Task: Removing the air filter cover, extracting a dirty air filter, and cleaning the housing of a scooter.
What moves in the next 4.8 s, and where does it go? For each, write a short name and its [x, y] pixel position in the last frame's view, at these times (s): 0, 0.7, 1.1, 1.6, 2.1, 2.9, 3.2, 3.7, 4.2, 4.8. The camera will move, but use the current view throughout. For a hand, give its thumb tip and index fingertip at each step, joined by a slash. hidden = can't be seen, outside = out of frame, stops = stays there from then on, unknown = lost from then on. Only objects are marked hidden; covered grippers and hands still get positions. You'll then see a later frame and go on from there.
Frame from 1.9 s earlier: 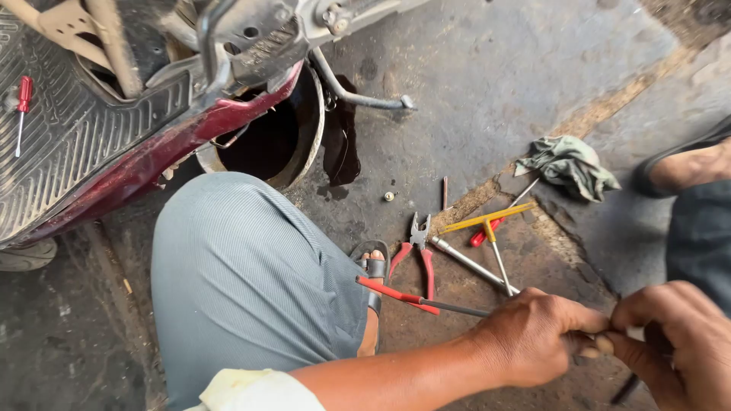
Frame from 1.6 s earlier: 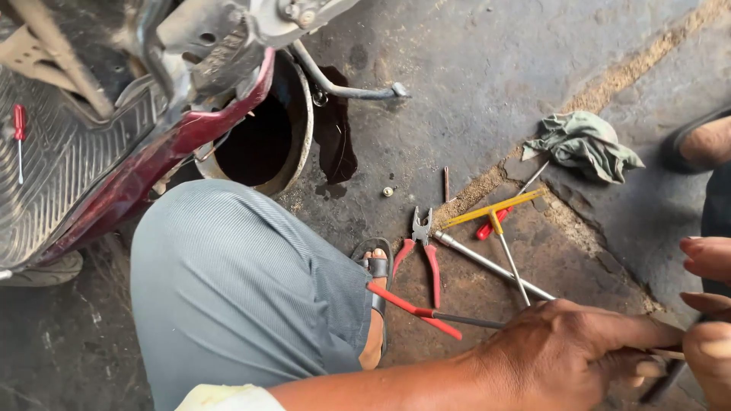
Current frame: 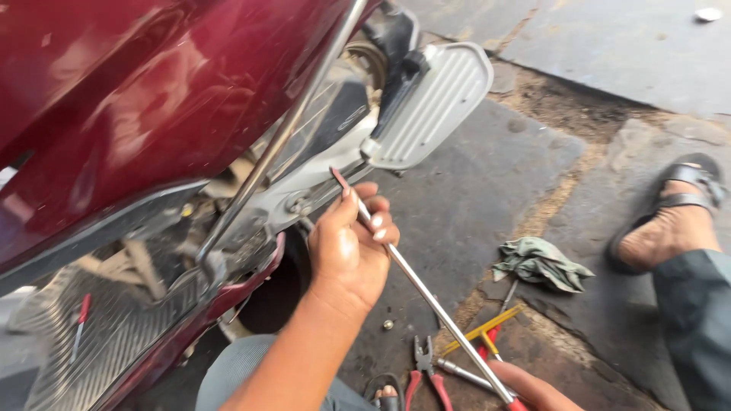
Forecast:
red T-handle screwdriver wrench: [428, 297] [519, 297] [489, 239] [488, 234] [489, 233] [496, 222] [505, 228] [506, 230] [503, 229] [500, 225]
left hand: [349, 190]/[366, 189] [424, 214]/[425, 209] [438, 179]/[439, 167] [441, 177]/[437, 165] [439, 177]/[436, 165] [483, 198]/[484, 203] [486, 196]/[485, 197] [480, 195]/[482, 190] [476, 193]/[478, 187] [468, 187]/[472, 184]
right hand: [518, 397]/[505, 367] [584, 372]/[569, 350] [508, 274]/[498, 255] [501, 256]/[491, 239] [500, 253]/[491, 237] [520, 260]/[511, 208] [584, 262]/[575, 246] [571, 290]/[556, 274] [578, 264]/[557, 275] [545, 282]/[560, 247]

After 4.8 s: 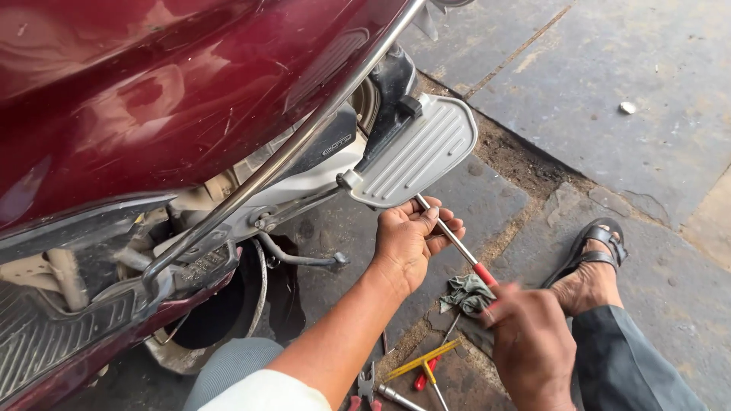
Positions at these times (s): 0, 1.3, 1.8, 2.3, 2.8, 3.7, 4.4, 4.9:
red T-handle screwdriver wrench: [463, 249] [457, 256] [456, 259] [455, 256] [450, 256] [446, 260] [408, 279] [427, 279]
left hand: [436, 209]/[440, 206] [443, 217]/[447, 214] [430, 210]/[436, 206] [422, 205]/[426, 200] [411, 198]/[414, 193] [416, 205]/[418, 202] [321, 193]/[320, 184] [289, 155]/[284, 150]
right hand: [498, 306]/[515, 275] [520, 295]/[510, 263] [475, 341]/[457, 318] [486, 330]/[481, 291] [514, 306]/[502, 295] [472, 305]/[475, 284] [456, 313]/[441, 302] [462, 318]/[452, 310]

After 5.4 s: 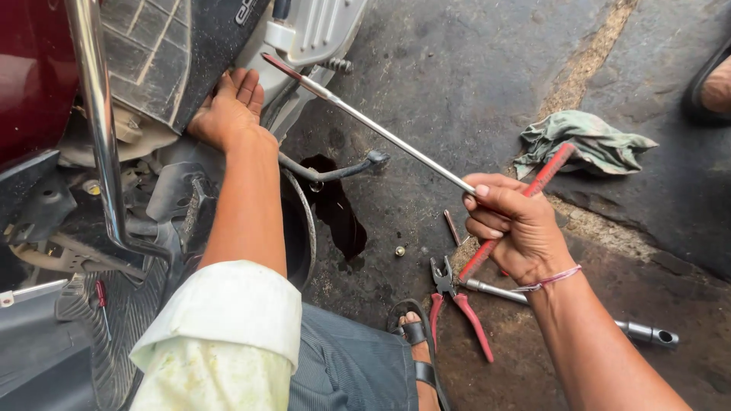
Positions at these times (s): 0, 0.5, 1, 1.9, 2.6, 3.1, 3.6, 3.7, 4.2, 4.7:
red T-handle screwdriver wrench: [417, 155] [389, 171] [382, 180] [273, 188] [271, 195] [228, 197] [273, 193] [319, 174] [278, 195] [307, 182]
left hand: [224, 71]/[228, 72] [226, 70]/[236, 64] [233, 70]/[242, 67] [344, 149]/[356, 156] [311, 125]/[328, 145] [287, 124]/[306, 142] [296, 118]/[316, 137] [297, 116]/[322, 134] [284, 113]/[305, 128] [280, 112]/[301, 120]
right hand: [483, 191]/[470, 185] [434, 196]/[425, 191] [425, 209]/[412, 199] [384, 240]/[352, 192] [388, 318]/[354, 280] [358, 314]/[321, 284] [373, 319]/[342, 292] [448, 281]/[440, 266] [454, 256]/[432, 225] [466, 293]/[447, 271]

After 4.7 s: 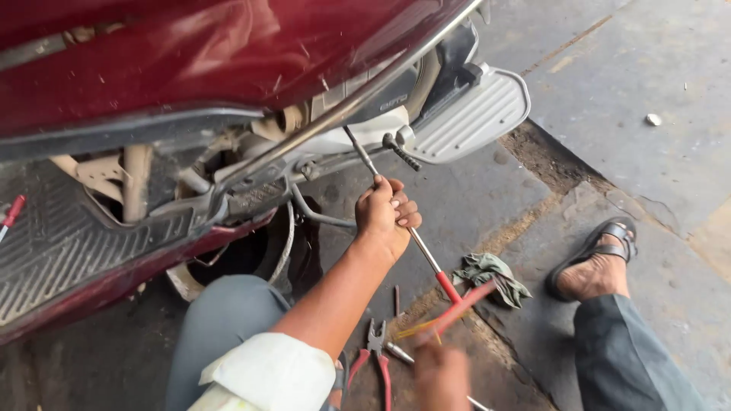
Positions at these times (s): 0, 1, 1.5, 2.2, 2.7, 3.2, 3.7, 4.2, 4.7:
red T-handle screwdriver wrench: [411, 232] [413, 247] [409, 243] [442, 270] [457, 286] [468, 257] stops
left hand: [381, 171]/[399, 186] [366, 177]/[379, 178] [336, 122]/[349, 124] [344, 126]/[348, 130] [379, 129]/[375, 128] [380, 150]/[379, 141] [387, 180]/[387, 170] [410, 210]/[402, 198] [377, 161]/[379, 157]
right hand: [441, 349]/[431, 329] [523, 295]/[503, 296] [442, 296]/[415, 297] [467, 334]/[457, 327] [467, 341]/[467, 338] [473, 203]/[472, 205] [452, 122]/[444, 117] [449, 182]/[438, 188] [420, 278]/[417, 268]

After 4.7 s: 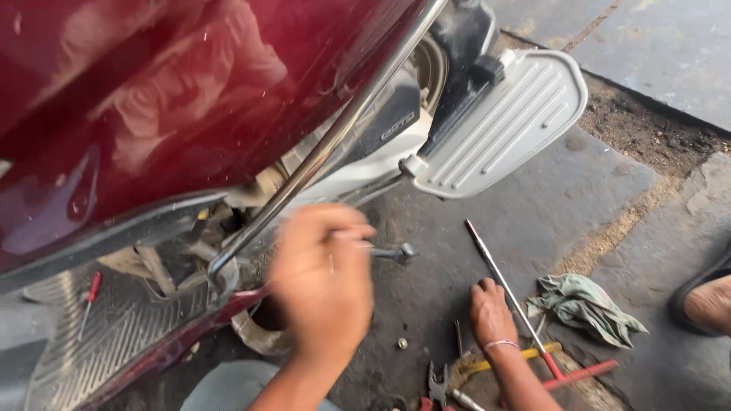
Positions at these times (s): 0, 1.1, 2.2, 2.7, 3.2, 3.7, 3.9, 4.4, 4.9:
red T-handle screwdriver wrench: [517, 308] [526, 283] hidden [497, 267] [484, 258] [510, 253] [519, 252] [521, 207] [558, 209]
left hand: [349, 227]/[351, 222] [181, 172]/[197, 191] [170, 163]/[183, 198] [135, 181]/[170, 206] [152, 184]/[184, 207] [147, 184]/[182, 208] [143, 185]/[177, 211] [160, 176]/[185, 191] [188, 173]/[205, 181]
right hand: [480, 303]/[474, 291] [541, 326]/[544, 324] unknown

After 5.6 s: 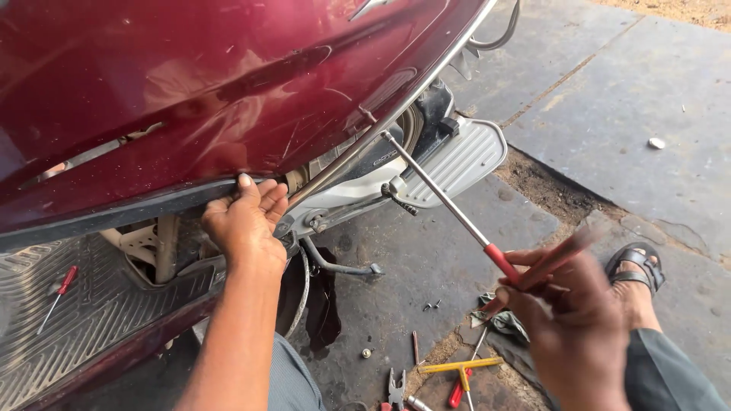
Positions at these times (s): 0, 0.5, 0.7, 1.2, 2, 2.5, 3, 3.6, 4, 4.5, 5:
red T-handle screwdriver wrench: [460, 217] [451, 225] [464, 227] [458, 230] [458, 216] [460, 219] [453, 223] [454, 220] [446, 229] [438, 241] [467, 247]
left hand: [247, 174]/[254, 182] [411, 230]/[404, 227] [459, 213]/[474, 212] [451, 194]/[458, 204] [436, 173]/[446, 180] [425, 168]/[440, 175] [415, 165]/[430, 165] [405, 156]/[416, 154] [392, 155]/[407, 152] [389, 159]/[395, 155] [420, 183]/[427, 183]
right hand: [516, 291]/[528, 260] [507, 316]/[485, 284] [526, 306]/[539, 275] [477, 346]/[456, 316] [532, 301]/[517, 280] [549, 315]/[541, 284] [500, 324]/[485, 306] [491, 327]/[483, 291] [491, 337]/[482, 324] [521, 308]/[520, 279] [523, 301]/[578, 266]

